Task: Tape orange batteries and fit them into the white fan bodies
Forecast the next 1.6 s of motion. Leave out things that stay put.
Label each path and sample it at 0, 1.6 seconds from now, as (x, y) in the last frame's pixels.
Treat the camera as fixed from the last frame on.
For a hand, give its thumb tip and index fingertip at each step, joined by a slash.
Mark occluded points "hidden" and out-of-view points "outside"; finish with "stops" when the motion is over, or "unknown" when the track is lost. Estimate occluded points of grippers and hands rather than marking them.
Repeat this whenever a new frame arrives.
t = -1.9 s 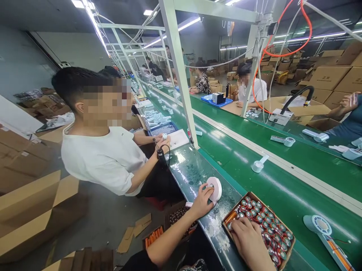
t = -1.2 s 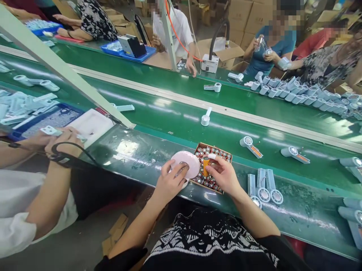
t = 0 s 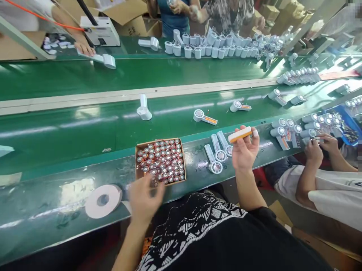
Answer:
orange battery: (240, 135) (187, 176)
white fan body: (213, 160) (159, 171)
left hand: (162, 185)/(153, 174) (139, 173)/(141, 178)
right hand: (238, 138)/(249, 127) (164, 188)/(169, 170)

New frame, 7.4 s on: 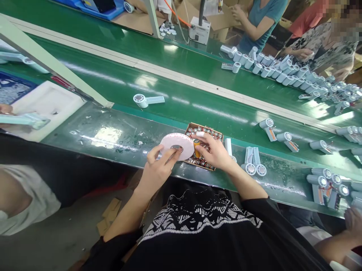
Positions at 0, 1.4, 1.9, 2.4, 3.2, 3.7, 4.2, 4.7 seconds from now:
white tape roll: (177, 146) (150, 147) stops
orange battery: (197, 150) (280, 141) (233, 124) (199, 113) hidden hidden hidden hidden
white fan body: (148, 100) (161, 102) (178, 103) (190, 119) (194, 116) (198, 119) (203, 110) (207, 112)
left hand: (169, 160)/(182, 150) (160, 107)/(160, 102) (173, 97)/(169, 90) (191, 118)/(189, 115) (197, 115)/(194, 114) (200, 115)/(196, 115) (205, 110)/(202, 108) (208, 107)/(207, 107)
right hand: (195, 148)/(191, 137) (273, 142)/(285, 134) unknown

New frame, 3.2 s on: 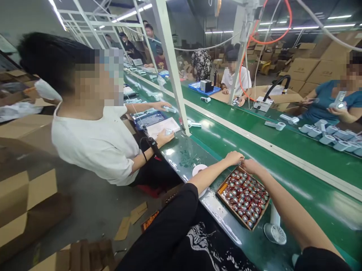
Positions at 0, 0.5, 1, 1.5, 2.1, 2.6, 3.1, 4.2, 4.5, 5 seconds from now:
white tape roll: (200, 173) (200, 173) (200, 173) (200, 173) (200, 173) (200, 173) (202, 173) (188, 164) (195, 171) (224, 177)
orange battery: hidden hidden hidden hidden (262, 171) hidden hidden (290, 193) stops
white fan body: (242, 162) (245, 166) (251, 160) (255, 163) (259, 164) (258, 163) hidden (271, 175) stops
left hand: (244, 162)/(241, 160) (247, 164)/(243, 162) (254, 161)/(251, 158) (256, 159)/(255, 159) (260, 161)/(259, 161) (240, 162)/(241, 159) (194, 181)/(200, 174) (198, 175)/(192, 168) (202, 177)/(196, 167) (217, 191)/(221, 180)
right hand: (240, 165)/(241, 167) (249, 169)/(248, 167) (253, 165)/(252, 166) (256, 165)/(255, 166) (258, 168)/(257, 169) (261, 170)/(258, 172) unknown

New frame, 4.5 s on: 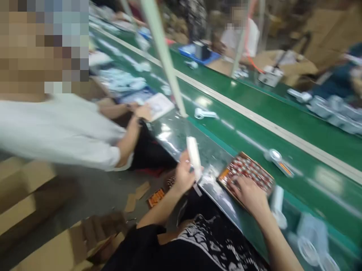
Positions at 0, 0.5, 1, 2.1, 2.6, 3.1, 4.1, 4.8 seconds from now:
white tape roll: (194, 158) (226, 162) (219, 170) (190, 155) stops
orange battery: hidden hidden (252, 182) outside (361, 247) (348, 235) (268, 150) hidden
white fan body: (205, 114) (205, 114) (205, 114) (205, 114) (218, 123) (251, 145) (259, 149) (264, 149)
left hand: (202, 166)/(195, 155) (218, 177)/(223, 167) (212, 176)/(223, 176) (199, 166)/(198, 160) (222, 124)/(220, 120) (245, 141)/(244, 142) (254, 147)/(253, 144) (263, 146)/(262, 142)
right hand: (231, 186)/(233, 186) (225, 179)/(226, 178) (245, 175)/(245, 167) outside (350, 241)/outside (334, 230)/(337, 213) (262, 151)/(262, 145) (254, 155)/(258, 153)

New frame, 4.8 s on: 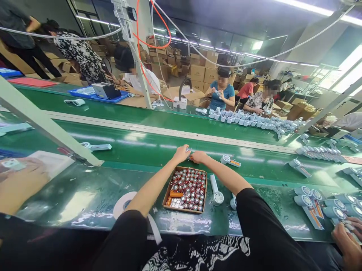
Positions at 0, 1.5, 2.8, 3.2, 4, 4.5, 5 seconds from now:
white tape roll: (126, 206) (143, 195) (170, 186) (133, 197) (128, 200) stops
orange battery: hidden hidden (190, 169) (248, 158) (236, 164) (228, 168) (227, 171)
white fan body: (215, 190) (215, 190) (215, 190) (215, 190) (219, 194) (198, 198) (207, 203)
white fan body: (190, 154) (225, 161) stops
left hand: (191, 151)/(190, 149) (152, 199)/(148, 190) (183, 190)/(176, 183) (144, 204)/(139, 198) (221, 209)/(218, 186) (187, 225)/(190, 198) (205, 215)/(202, 199)
right hand: (190, 161)/(192, 158) (171, 199)/(173, 199) (183, 174)/(192, 164) (239, 158)/(250, 154) unknown

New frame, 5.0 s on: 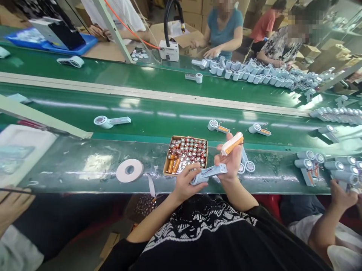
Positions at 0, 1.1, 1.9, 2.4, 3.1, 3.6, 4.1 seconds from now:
white tape roll: (130, 170) (130, 170) (130, 170) (130, 170) (130, 170) (130, 170) (123, 173)
orange battery: (232, 144) (206, 116) (201, 123) (205, 127) hidden hidden hidden
white fan body: (208, 174) (195, 126) (198, 124) (202, 124) (205, 125) (204, 122) hidden
left hand: (206, 185)/(202, 171) (194, 123)/(192, 123) (199, 125)/(196, 122) (202, 124)/(199, 121) (206, 123)/(203, 122) (187, 130)/(188, 123) (133, 181)/(130, 175)
right hand: (238, 146)/(236, 134) (203, 116)/(206, 107) (202, 126)/(199, 122) (202, 130)/(201, 124) (204, 128)/(206, 127) (205, 129)/(207, 129) (159, 163)/(159, 155)

